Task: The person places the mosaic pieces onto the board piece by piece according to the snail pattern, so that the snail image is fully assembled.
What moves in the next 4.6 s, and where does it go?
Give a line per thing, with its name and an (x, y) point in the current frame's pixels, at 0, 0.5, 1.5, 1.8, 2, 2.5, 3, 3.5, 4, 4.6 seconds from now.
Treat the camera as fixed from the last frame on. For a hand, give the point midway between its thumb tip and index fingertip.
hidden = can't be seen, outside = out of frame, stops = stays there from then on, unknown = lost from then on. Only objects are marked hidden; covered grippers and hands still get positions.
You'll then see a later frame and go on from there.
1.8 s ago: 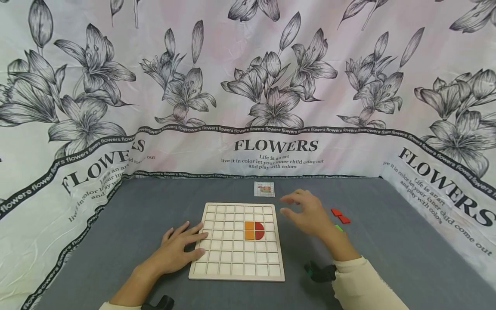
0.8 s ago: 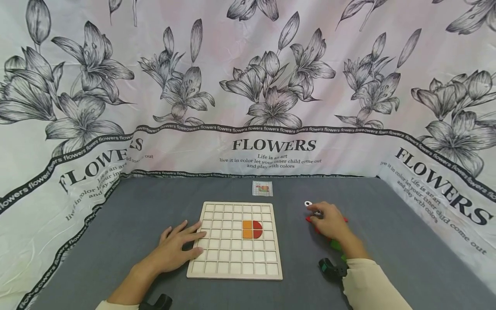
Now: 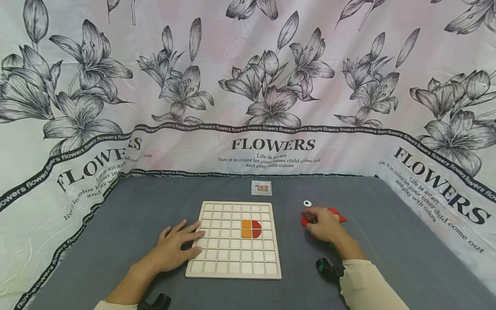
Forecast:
red quarter-circle tile: (305, 220) (300, 219) (280, 200) (265, 198) (257, 197) (239, 206) (236, 219) (236, 224) stops
right hand: (308, 218) (303, 218) (284, 200) (270, 198) (261, 197) (244, 206) (240, 218) (240, 221) (240, 221) (241, 214)

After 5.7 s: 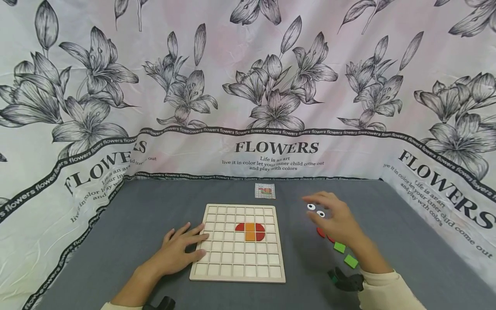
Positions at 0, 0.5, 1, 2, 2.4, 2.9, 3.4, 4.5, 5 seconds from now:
red quarter-circle tile: (343, 239) (343, 239) (343, 239) (343, 240) (343, 239) (345, 239) (339, 224) (312, 233) (307, 241)
right hand: (307, 206) (329, 216) (341, 231) (342, 240) (341, 239) (342, 239) (336, 226) (311, 236) (306, 244)

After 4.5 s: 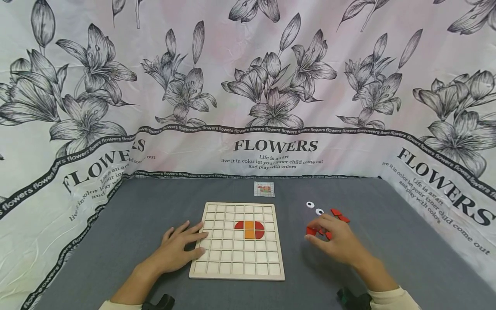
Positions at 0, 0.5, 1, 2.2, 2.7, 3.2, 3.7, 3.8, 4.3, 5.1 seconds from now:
red quarter-circle tile: (312, 231) (306, 239) (301, 245) (299, 241) (278, 230) (253, 225) (240, 228) (240, 230) (239, 233) (239, 234)
right hand: (310, 234) (305, 241) (303, 243) (301, 241) (282, 231) (257, 227) (244, 229) (243, 231) stops

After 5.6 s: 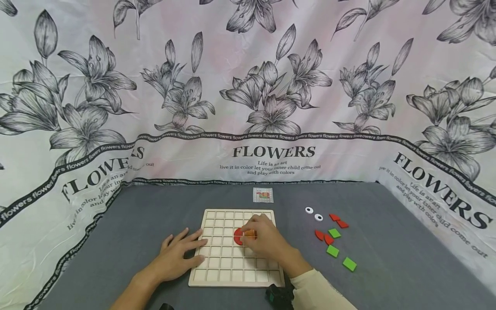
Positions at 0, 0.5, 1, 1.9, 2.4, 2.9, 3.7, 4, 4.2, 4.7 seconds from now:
red quarter-circle tile: (319, 235) (319, 235) (319, 235) (319, 235) (317, 234) (317, 235) (310, 233) (304, 228) (297, 227) (275, 229)
right hand: (245, 234) (264, 219) (298, 211) (319, 229) (319, 235) (315, 234) (310, 232) (303, 228) (296, 227) (275, 229)

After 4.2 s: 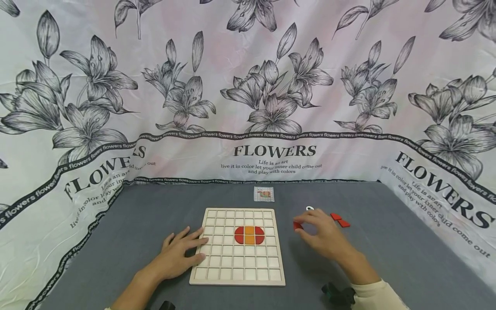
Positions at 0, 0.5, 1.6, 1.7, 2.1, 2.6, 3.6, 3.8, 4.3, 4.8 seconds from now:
red quarter-circle tile: (298, 226) (276, 228) (260, 249) stops
right hand: (297, 226) (275, 228) (261, 247) (261, 247) (263, 248) (271, 236) (329, 228) (335, 232) (334, 248) (335, 250)

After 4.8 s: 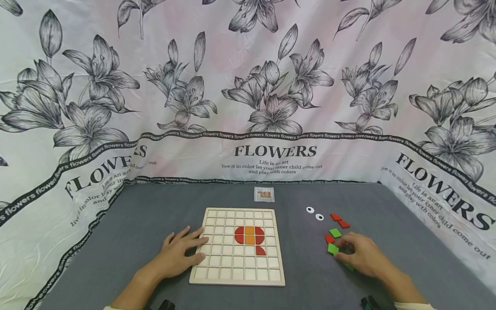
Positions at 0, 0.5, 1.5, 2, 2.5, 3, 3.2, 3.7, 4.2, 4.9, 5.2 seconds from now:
green square tile: (333, 249) (327, 235) (283, 234) (262, 237) (253, 243) (250, 250) stops
right hand: (336, 250) (331, 238) (288, 236) (266, 238) (258, 245) (256, 251) (256, 251) (257, 247) (281, 236) (335, 236) (347, 247)

